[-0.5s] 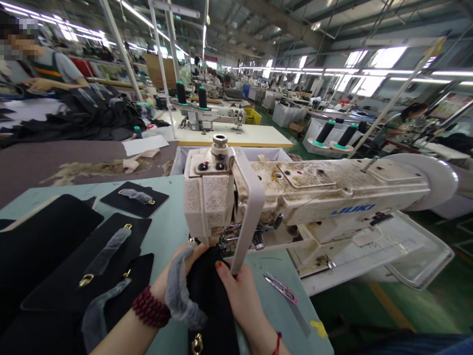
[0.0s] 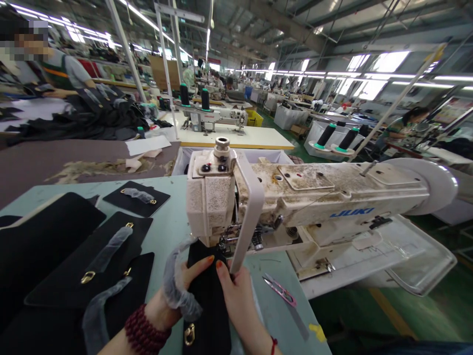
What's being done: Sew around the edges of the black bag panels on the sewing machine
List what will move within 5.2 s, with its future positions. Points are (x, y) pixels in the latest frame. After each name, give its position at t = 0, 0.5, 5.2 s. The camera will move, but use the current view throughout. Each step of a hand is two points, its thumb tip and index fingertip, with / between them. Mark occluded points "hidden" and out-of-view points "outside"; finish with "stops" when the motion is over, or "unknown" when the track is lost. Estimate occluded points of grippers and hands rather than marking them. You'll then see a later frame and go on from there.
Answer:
black bag panel with plastic-wrapped handle: (205, 291) (203, 283) (210, 273)
left hand: (215, 254)/(218, 249) (216, 249)/(217, 236) unknown

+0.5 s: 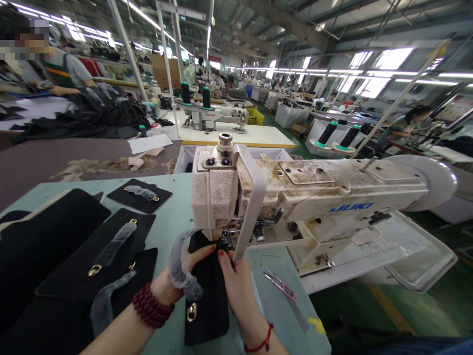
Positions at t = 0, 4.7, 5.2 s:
black bag panel with plastic-wrapped handle: (205, 278) (213, 268) (213, 268)

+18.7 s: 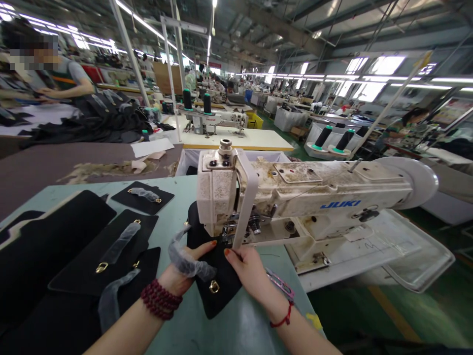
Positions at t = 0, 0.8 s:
left hand: (216, 250)/(214, 242) (210, 233)/(210, 230)
right hand: (226, 250)/(232, 266) (221, 254)/(220, 271)

